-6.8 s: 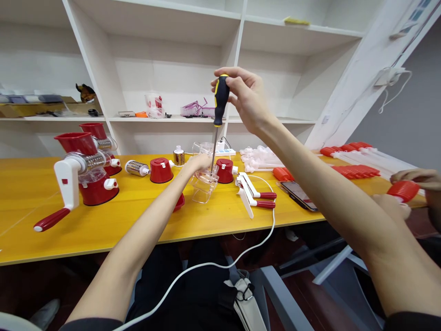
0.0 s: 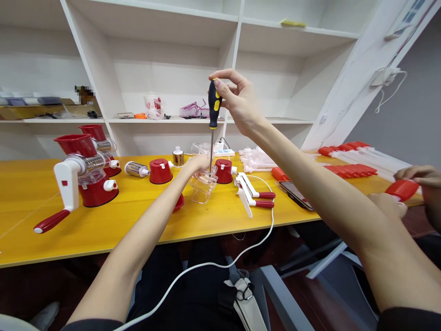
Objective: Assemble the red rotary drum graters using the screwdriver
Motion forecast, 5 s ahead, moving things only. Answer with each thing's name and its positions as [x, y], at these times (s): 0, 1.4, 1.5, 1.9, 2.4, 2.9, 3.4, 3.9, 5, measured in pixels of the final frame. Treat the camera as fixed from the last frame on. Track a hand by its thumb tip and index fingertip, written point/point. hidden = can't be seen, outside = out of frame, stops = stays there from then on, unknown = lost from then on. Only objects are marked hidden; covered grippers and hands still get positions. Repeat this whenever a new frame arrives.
black and yellow screwdriver: [214, 116] [252, 156] [255, 159] [229, 174] [204, 188] [225, 171] [227, 166] stops
small red rectangular pusher cup: [179, 203] [179, 203] [179, 203] [176, 200] [181, 203] [171, 198] stops
left hand: [209, 165]/[209, 166] [188, 160]/[187, 159] [182, 183]/[173, 171] [181, 211]/[176, 192] [184, 210]/[181, 192] [176, 208]/[170, 192] [169, 191]/[169, 180] [169, 190]/[166, 185] [165, 189]/[166, 189]

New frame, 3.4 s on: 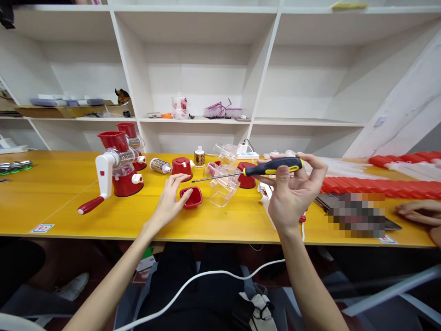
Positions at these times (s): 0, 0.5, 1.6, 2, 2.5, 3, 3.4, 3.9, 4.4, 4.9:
black and yellow screwdriver: [256, 170] [257, 170] [259, 170] [269, 166] [333, 157] [328, 139] [331, 126] [323, 132] [320, 132] [317, 131]
clear plastic grater housing: [223, 186] [223, 186] [223, 186] [223, 186] [229, 184] stops
left hand: [190, 189]/[191, 178] [190, 188]/[188, 183] [187, 187]/[188, 188] [192, 179]/[194, 172] [240, 181]/[233, 164] [230, 186]/[235, 164] [233, 169]/[233, 162] [231, 167]/[233, 168] [230, 170]/[231, 171] [228, 171]/[229, 171]
right hand: [281, 166]/[300, 160] [283, 165]/[298, 159] [286, 164]/[299, 160] [299, 157]/[309, 155] [400, 158]/[404, 161] [384, 121]/[403, 121] [393, 98]/[411, 100] [380, 104]/[393, 105] [374, 105]/[391, 99] [368, 109]/[393, 98]

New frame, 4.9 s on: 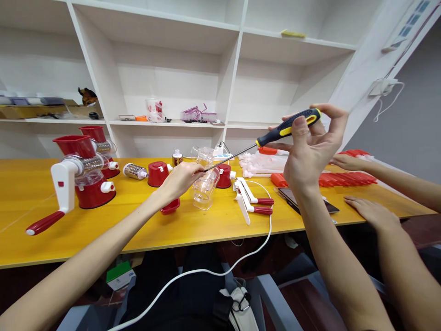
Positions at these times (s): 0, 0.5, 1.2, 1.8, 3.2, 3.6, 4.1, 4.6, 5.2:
black and yellow screwdriver: [269, 137] [279, 126] [276, 125] [237, 113] [208, 122] [214, 122] stops
left hand: [202, 174]/[204, 174] [208, 173]/[209, 177] [213, 172]/[213, 167] [212, 191]/[207, 167] [210, 193]/[208, 169] [198, 161]/[208, 159] [220, 173]/[215, 176] [215, 171]/[212, 176] [218, 173]/[216, 175]
right hand: [299, 120]/[315, 112] [306, 115]/[329, 90] [305, 102]/[322, 92] [240, 83]/[256, 70] [196, 101]/[208, 88] [206, 96]/[215, 90] [216, 92]/[225, 90] [207, 93]/[222, 92] [212, 96]/[220, 90]

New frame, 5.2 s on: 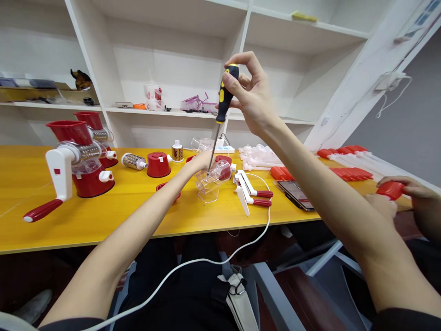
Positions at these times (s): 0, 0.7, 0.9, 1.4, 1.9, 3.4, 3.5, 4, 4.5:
right hand: [220, 77]/[227, 71] [223, 69]/[224, 71] [233, 64]/[225, 67] [233, 66]/[226, 66] [231, 65]/[223, 66] [234, 63]/[227, 65] [231, 68]/[227, 66] [231, 63]/[224, 69] [233, 59]/[226, 68]

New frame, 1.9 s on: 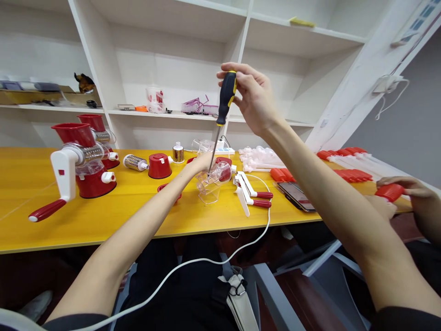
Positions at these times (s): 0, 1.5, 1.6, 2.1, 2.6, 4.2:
right hand: [231, 71]/[223, 71] [234, 69]/[227, 70] [231, 74]/[227, 71] [231, 69]/[225, 74] [233, 66]/[226, 73] [229, 84]/[231, 77]

